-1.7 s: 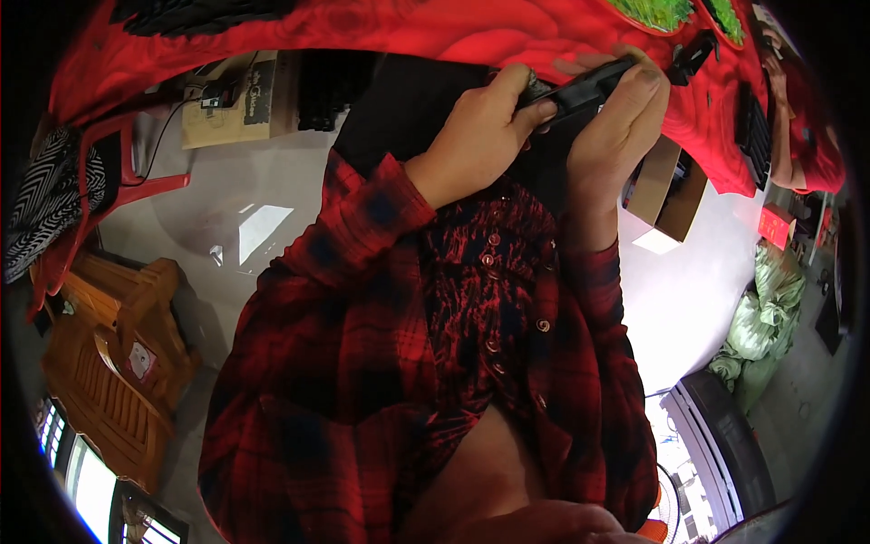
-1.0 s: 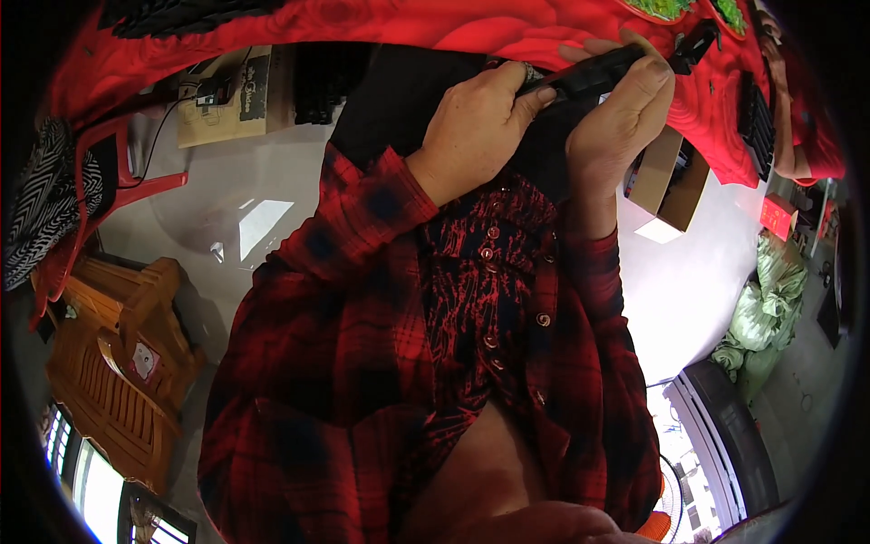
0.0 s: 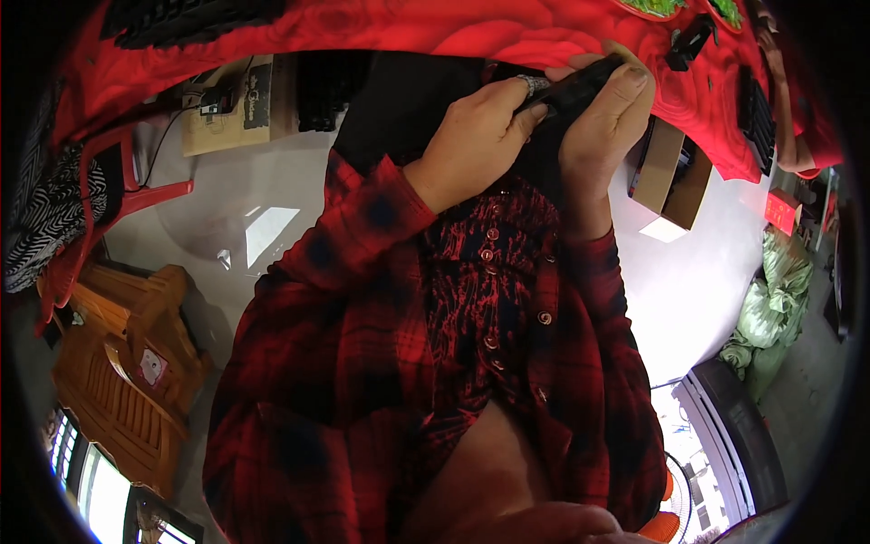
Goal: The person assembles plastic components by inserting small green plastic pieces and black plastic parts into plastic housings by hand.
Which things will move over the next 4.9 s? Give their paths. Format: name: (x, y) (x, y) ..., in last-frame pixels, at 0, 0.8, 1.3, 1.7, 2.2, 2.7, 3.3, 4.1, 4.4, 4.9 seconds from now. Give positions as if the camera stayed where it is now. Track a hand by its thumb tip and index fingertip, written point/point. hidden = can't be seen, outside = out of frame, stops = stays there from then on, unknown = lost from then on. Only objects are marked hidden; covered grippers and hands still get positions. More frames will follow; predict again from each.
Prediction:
long black plastic housing: (551, 103) (533, 116) (526, 123) (500, 91) (500, 79) (502, 80) (494, 85) (508, 89) stops
left hand: (542, 114)/(531, 107) (526, 123)/(514, 121) (517, 128)/(517, 119) (493, 105)/(487, 98) (499, 117)/(502, 71) (504, 124)/(510, 81) (496, 114)/(496, 79) (502, 108)/(495, 92) (504, 106)/(497, 95) (501, 102)/(491, 101)
right hand: (640, 69)/(607, 47) (591, 86)/(582, 65) (596, 81)/(583, 56) (500, 105)/(520, 68) (497, 94)/(504, 79) (512, 90)/(524, 72) (514, 89)/(517, 83) (516, 97)/(518, 91) (517, 100)/(518, 90) (570, 67)/(600, 46)

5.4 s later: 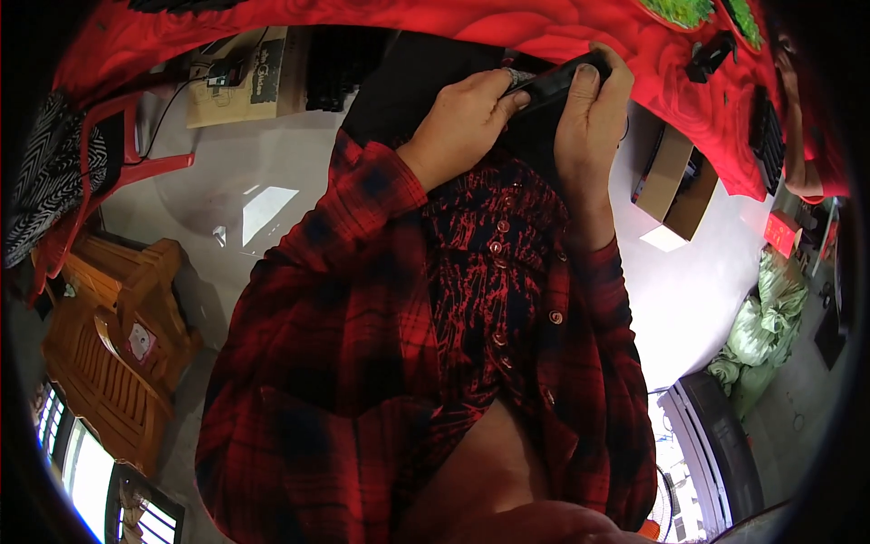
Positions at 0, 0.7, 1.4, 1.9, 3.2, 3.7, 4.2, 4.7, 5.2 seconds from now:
long black plastic housing: (530, 95) (526, 102) (521, 93) (523, 94) (529, 99) (543, 86) (543, 52) outside outside
left hand: (524, 98)/(516, 98) (520, 109)/(520, 109) (513, 106)/(507, 87) (519, 108)/(507, 96) (526, 106)/(526, 96) (509, 15)/(558, 64) (543, 61)/(548, 63) outside outside
right hand: (586, 67)/(595, 45) (576, 73)/(582, 59) (531, 102)/(536, 101) (531, 105)/(539, 102) (587, 61)/(590, 48) (625, 18)/(607, 13) outside (584, 2)/(564, 0) outside

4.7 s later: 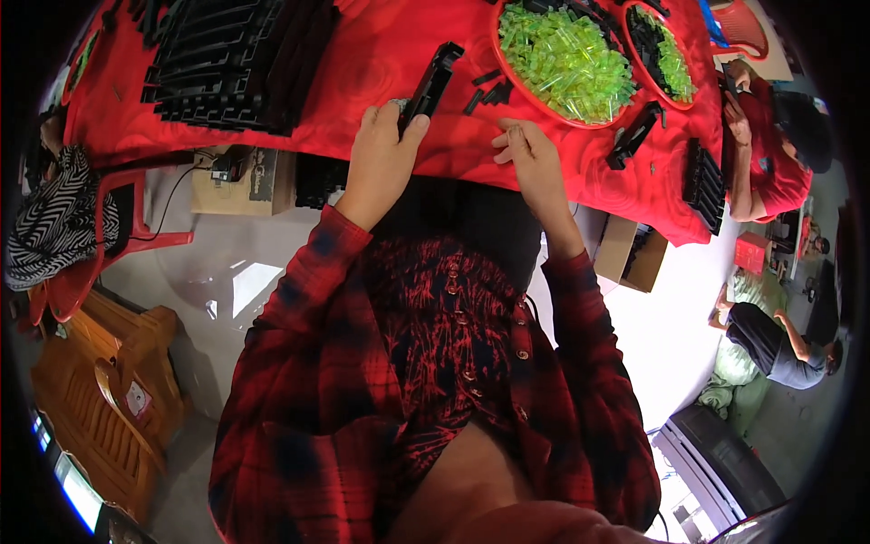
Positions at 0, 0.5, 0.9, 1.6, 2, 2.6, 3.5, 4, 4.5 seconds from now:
long black plastic housing: (420, 109) (446, 108) (447, 109) (449, 113) (452, 107) (450, 111) (450, 110) (449, 111) (447, 118)
small green plastic piece: hidden hidden hidden hidden (471, 93) (461, 98) hidden hidden (518, 116)
left hand: (426, 121)/(409, 112) (444, 115)/(427, 101) (442, 122)/(427, 104) (442, 121)/(429, 105) (447, 118)/(431, 103) (449, 119)/(431, 103) (449, 119)/(431, 104) (450, 118)/(430, 102) (430, 115)/(454, 96)
right hand: (514, 125)/(500, 121) (536, 118)/(527, 107) (551, 88)/(563, 74) (553, 83)/(570, 77) (485, 89)/(482, 81) (466, 94)/(464, 89) (474, 98)/(460, 95) (470, 92)/(463, 88) (528, 115)/(525, 109)

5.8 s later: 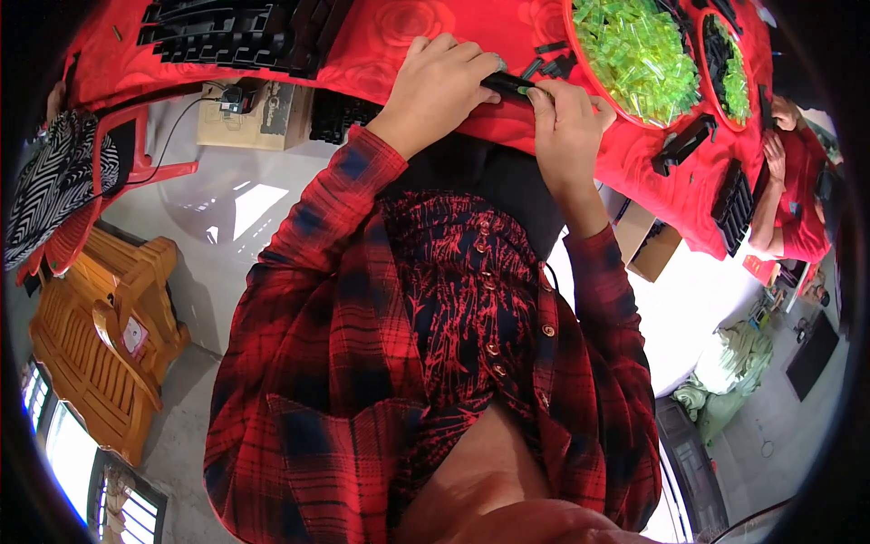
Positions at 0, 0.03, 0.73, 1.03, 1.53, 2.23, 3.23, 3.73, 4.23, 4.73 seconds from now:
long black plastic housing: (500, 83) (500, 83) (498, 84) (499, 85) (501, 83) (501, 84) (472, 75) (477, 76) (477, 76) (487, 83)
small green plastic piece: (523, 90) (523, 90) (522, 87) (523, 88) (525, 88) (524, 89) (478, 70) (502, 79) hidden hidden
left hand: (492, 97)/(492, 69) (492, 96)/(492, 69) (494, 96)/(490, 71) (494, 98)/(491, 73) (493, 96)/(490, 72) (494, 96)/(490, 70) (459, 83)/(458, 61) (464, 86)/(465, 60) (468, 85)/(466, 60) (457, 89)/(454, 61)
right hand: (534, 94)/(540, 87) (532, 94)/(539, 86) (529, 87)/(538, 83) (529, 90)/(536, 84) (529, 93)/(538, 88) (530, 94)/(538, 89) (488, 74)/(494, 67) (501, 82)/(510, 74) (495, 79)/(503, 71) (638, 92)/(647, 92)

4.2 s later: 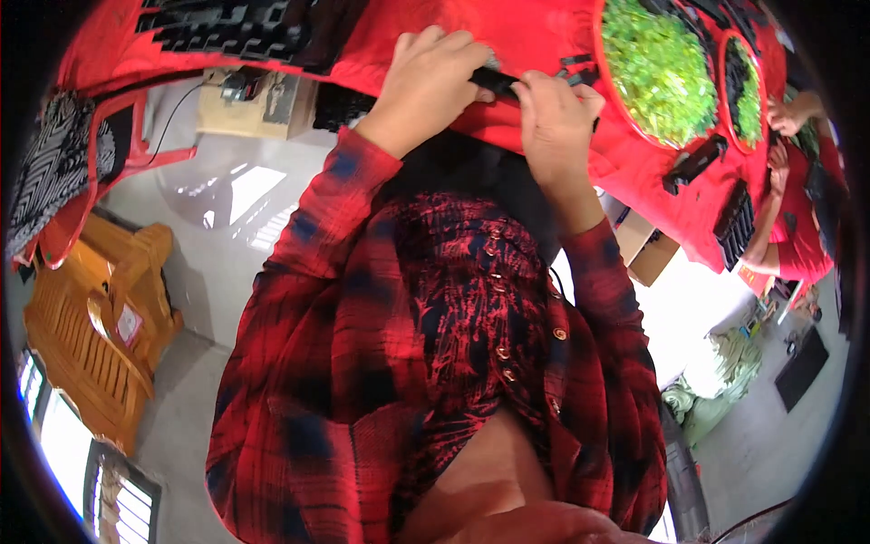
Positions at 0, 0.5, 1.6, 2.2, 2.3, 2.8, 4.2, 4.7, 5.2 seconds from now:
long black plastic housing: (495, 82) (504, 88) (519, 104) (543, 112) (544, 112) (550, 129) (523, 114) stops
left hand: (484, 90)/(484, 64) (472, 93)/(471, 64) (489, 128)/(475, 93) (502, 133)/(488, 100) (507, 136)/(493, 101) (504, 117)/(526, 139) (514, 136)/(498, 116) (510, 127)/(491, 115) (506, 127)/(483, 118)
right hand: (513, 86)/(522, 79) (655, 110)/(664, 110) (632, 101)/(645, 98) (623, 118)/(652, 107) (616, 113)/(632, 101) (621, 110)/(628, 97) (517, 134)/(547, 102) (518, 127)/(553, 98) (516, 127)/(554, 98)

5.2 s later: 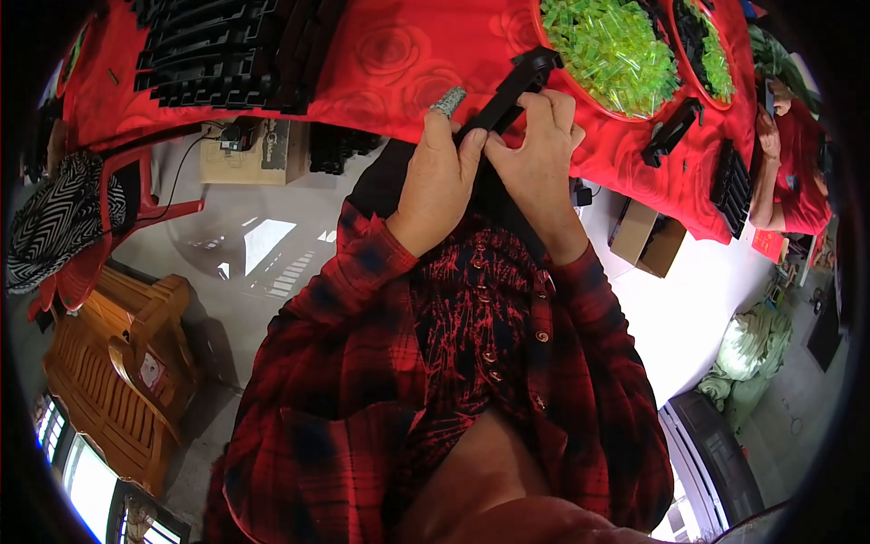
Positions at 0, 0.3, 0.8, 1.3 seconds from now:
long black plastic housing: (489, 120) (487, 119) (380, 160) (317, 171)
left hand: (476, 134)/(454, 130) (475, 135)/(450, 129) (345, 169)/(368, 172) (326, 191)/(317, 185)
right hand: (487, 133)/(516, 98) (485, 134)/(515, 99) (517, 116)/(520, 85) (510, 119)/(509, 99)

